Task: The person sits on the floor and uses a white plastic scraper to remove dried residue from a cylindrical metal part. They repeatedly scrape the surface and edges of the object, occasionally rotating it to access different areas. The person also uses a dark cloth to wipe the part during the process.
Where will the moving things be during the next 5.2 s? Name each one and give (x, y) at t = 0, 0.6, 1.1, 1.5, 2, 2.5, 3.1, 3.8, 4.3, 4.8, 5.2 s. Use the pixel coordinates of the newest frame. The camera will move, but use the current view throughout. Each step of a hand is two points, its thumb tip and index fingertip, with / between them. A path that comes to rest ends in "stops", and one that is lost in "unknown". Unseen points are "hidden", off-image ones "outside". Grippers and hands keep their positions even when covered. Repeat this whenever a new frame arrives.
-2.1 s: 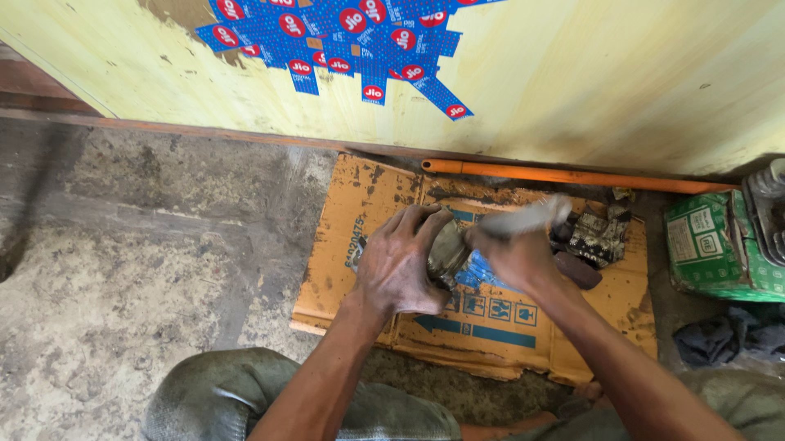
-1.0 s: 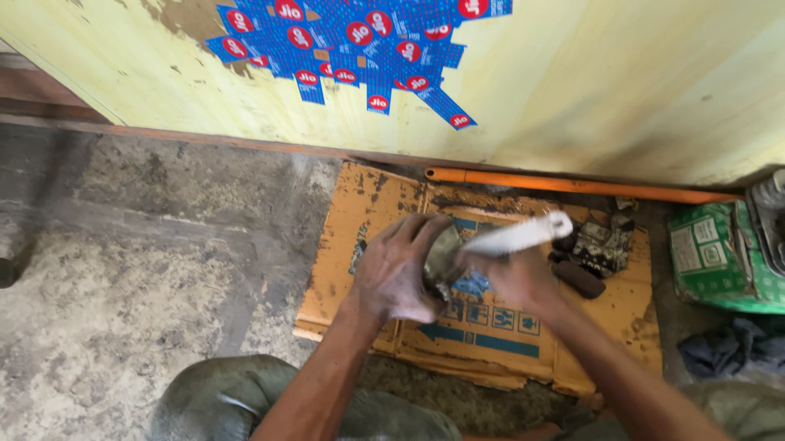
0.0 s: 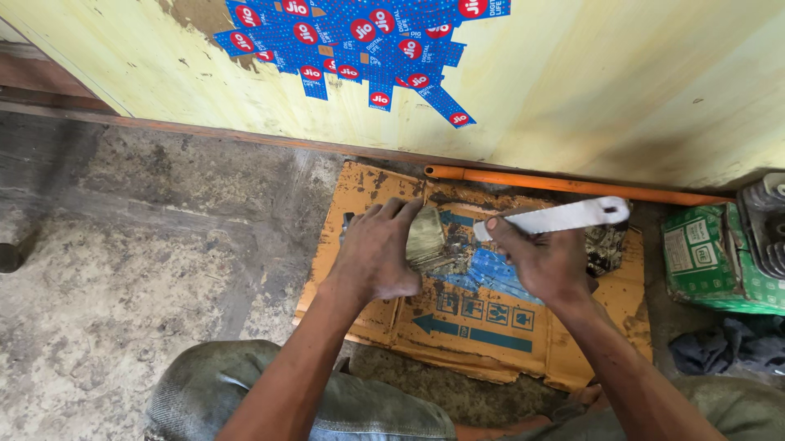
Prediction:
flat white scraper blade: (554, 218) (537, 209) (520, 210) (481, 211) (529, 186) (518, 192) (508, 208) (475, 241) (500, 229) (533, 209) (501, 244)
left hand: (395, 282)/(412, 200) (402, 278)/(413, 198) (405, 282)/(416, 200) (406, 278)/(422, 203) (399, 282)/(426, 208) (392, 281)/(428, 215) (394, 281)/(433, 222) (388, 279)/(432, 226) (393, 276)/(430, 217) stops
right hand: (490, 228)/(491, 228) (475, 227)/(479, 230) (474, 227)/(479, 231) (466, 235)/(472, 238) (477, 230)/(481, 232) (480, 239)/(478, 236) (470, 254)/(469, 248) (459, 268)/(459, 260) (475, 252)/(474, 246) (484, 246)/(483, 242) (468, 271)/(466, 265)

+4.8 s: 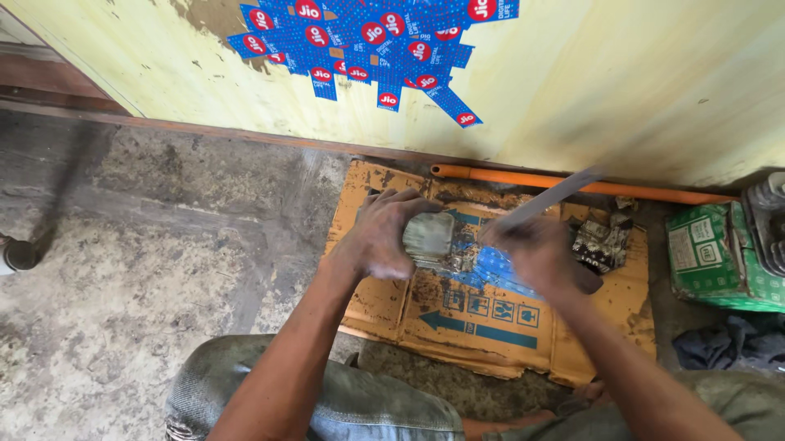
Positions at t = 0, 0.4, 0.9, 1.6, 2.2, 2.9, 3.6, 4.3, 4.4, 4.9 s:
grimy metal engine part: (421, 236) (421, 239) (427, 231) (430, 226) (435, 228) (440, 229) (436, 228) (424, 223) (422, 223) (430, 229)
flat white scraper blade: (543, 202) (511, 236) (478, 281) stops
dark patterned cloth: (600, 243) (600, 243) (578, 237) (461, 231) (550, 213) (537, 199) (572, 223) (556, 236) stops
dark brown folded sandpaper: (586, 279) (586, 279) (586, 279) (586, 279) (586, 279) (586, 279) (586, 279) (587, 331) (583, 326) (486, 229)
left hand: (397, 267)/(435, 211) (401, 272)/(439, 212) (413, 268)/(426, 200) (424, 265)/(424, 204) (424, 272)/(423, 203) (431, 274)/(429, 203) (417, 271)/(428, 198) (405, 262)/(415, 194) (407, 263)/(414, 196) (444, 271)/(410, 206)
right hand: (489, 243)/(488, 239) (472, 267)/(471, 262) (549, 249)/(571, 225) (477, 272)/(459, 246) (535, 221)/(537, 197) (532, 197)/(536, 197) (552, 205)/(574, 188) (578, 316)/(586, 298) (565, 291)/(573, 284) (466, 228)/(466, 220)

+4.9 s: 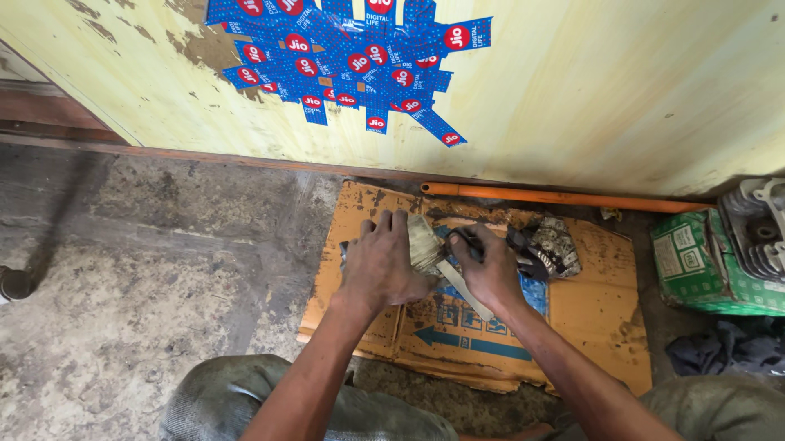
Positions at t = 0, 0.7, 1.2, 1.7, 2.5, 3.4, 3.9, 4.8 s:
grimy metal engine part: (417, 244) (412, 240) (408, 238) (411, 232) (417, 237) (427, 230) (412, 232) (406, 234)
dark brown folded sandpaper: (464, 241) (450, 262) (468, 272) (473, 254) (477, 242) (462, 245) (434, 242) (428, 235)
left hand: (432, 284)/(397, 222) (403, 273)/(415, 212) (419, 272)/(416, 211) (400, 264)/(412, 208) (403, 261)/(420, 211) (448, 275)/(425, 229) (431, 274)/(400, 184) (426, 272)/(386, 194)
right hand: (453, 242)/(453, 234) (440, 268)/(440, 261) (463, 266)/(465, 264) (466, 253)/(469, 255) (476, 249)/(476, 240) (450, 242)/(453, 244) (432, 243)/(434, 245) (426, 233)/(435, 245)

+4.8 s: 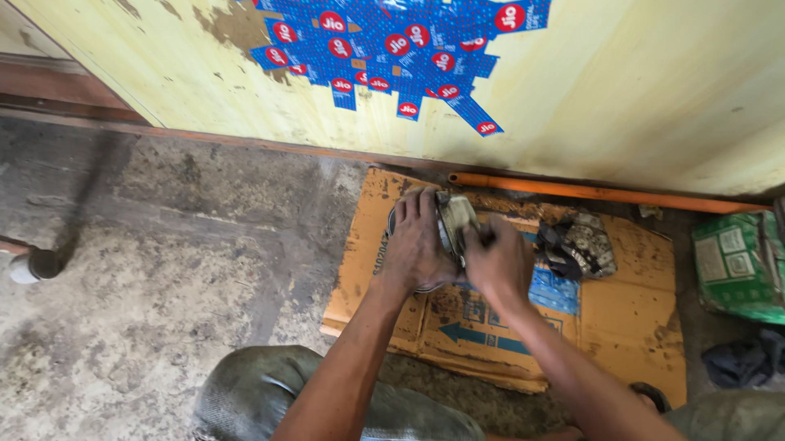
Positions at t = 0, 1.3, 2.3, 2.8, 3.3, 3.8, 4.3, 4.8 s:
dark brown folded sandpaper: (480, 236) (492, 255) (515, 262) (480, 263) (480, 270) (509, 276) (498, 250) (485, 241)
left hand: (467, 270)/(426, 188) (464, 279)/(429, 205) (475, 285)/(426, 202) (461, 277)/(425, 199) (458, 269)/(416, 198) (467, 271)/(415, 196) stops
right hand: (468, 229)/(477, 242) (480, 251)/(483, 263) (502, 259)/(505, 248) (468, 260)/(469, 258) (469, 260)/(466, 255) (518, 258)/(501, 254) (482, 247)/(477, 248) (468, 239)/(469, 227)

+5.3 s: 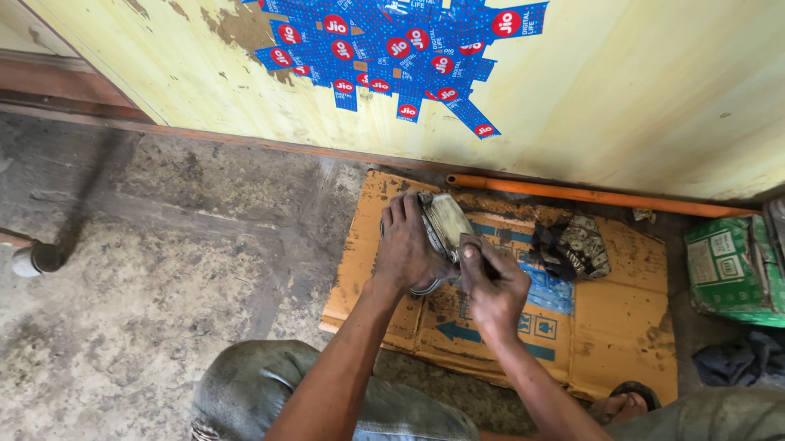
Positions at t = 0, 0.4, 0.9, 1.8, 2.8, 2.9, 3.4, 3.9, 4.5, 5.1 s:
grimy metal engine part: (439, 232) (443, 233) (440, 232) (467, 247) (465, 245) (466, 243) (464, 249) stops
dark brown folded sandpaper: (476, 254) (491, 287) (467, 252) (509, 259) (503, 273) (505, 267) (506, 284) (504, 287) (487, 271) (497, 284)
left hand: (458, 270)/(410, 193) (462, 273)/(408, 198) (464, 272)/(414, 200) (481, 297)/(445, 212) (485, 289)/(439, 209) (485, 299)/(443, 211) (478, 296)/(443, 214) (478, 303)/(446, 217) (470, 307)/(448, 218) (467, 301)/(439, 211)
right hand: (464, 249)/(467, 236) (479, 272)/(479, 261) (461, 247)/(456, 243) (514, 262)/(498, 259) (492, 268)/(491, 264) (489, 260)/(488, 260) (493, 270)/(497, 277) (489, 272)/(496, 282) (485, 271)/(487, 274) (483, 281)/(490, 285)

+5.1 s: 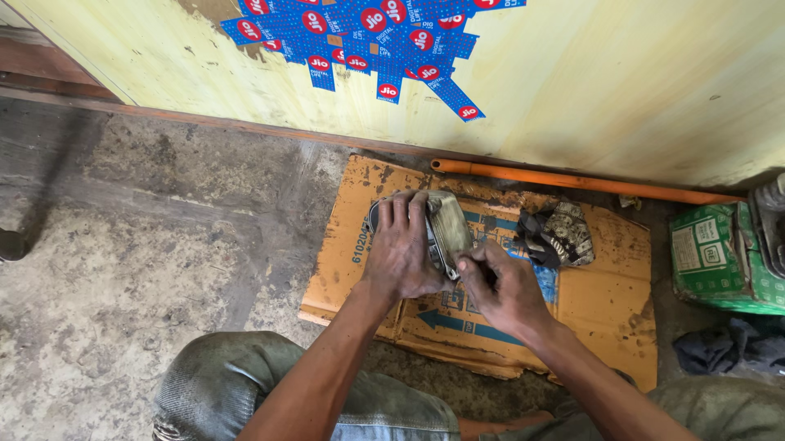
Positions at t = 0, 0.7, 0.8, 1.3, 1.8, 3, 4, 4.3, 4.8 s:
dark brown folded sandpaper: (476, 267) (473, 271) (469, 263) (477, 271) (479, 304) (487, 242) (460, 252) (466, 255) hidden
left hand: (446, 285)/(417, 193) (446, 289)/(425, 194) (443, 291)/(425, 195) (451, 287)/(423, 194) (449, 270)/(399, 190) (449, 292)/(419, 196) (444, 288)/(421, 190) stops
right hand: (461, 264)/(468, 268) (458, 267)/(460, 266) (454, 257)/(458, 255) (463, 260)/(469, 261) (467, 288)/(466, 288) (488, 242)/(478, 236) (468, 250)/(451, 246) (478, 247)/(455, 250) (517, 272)/(508, 253)

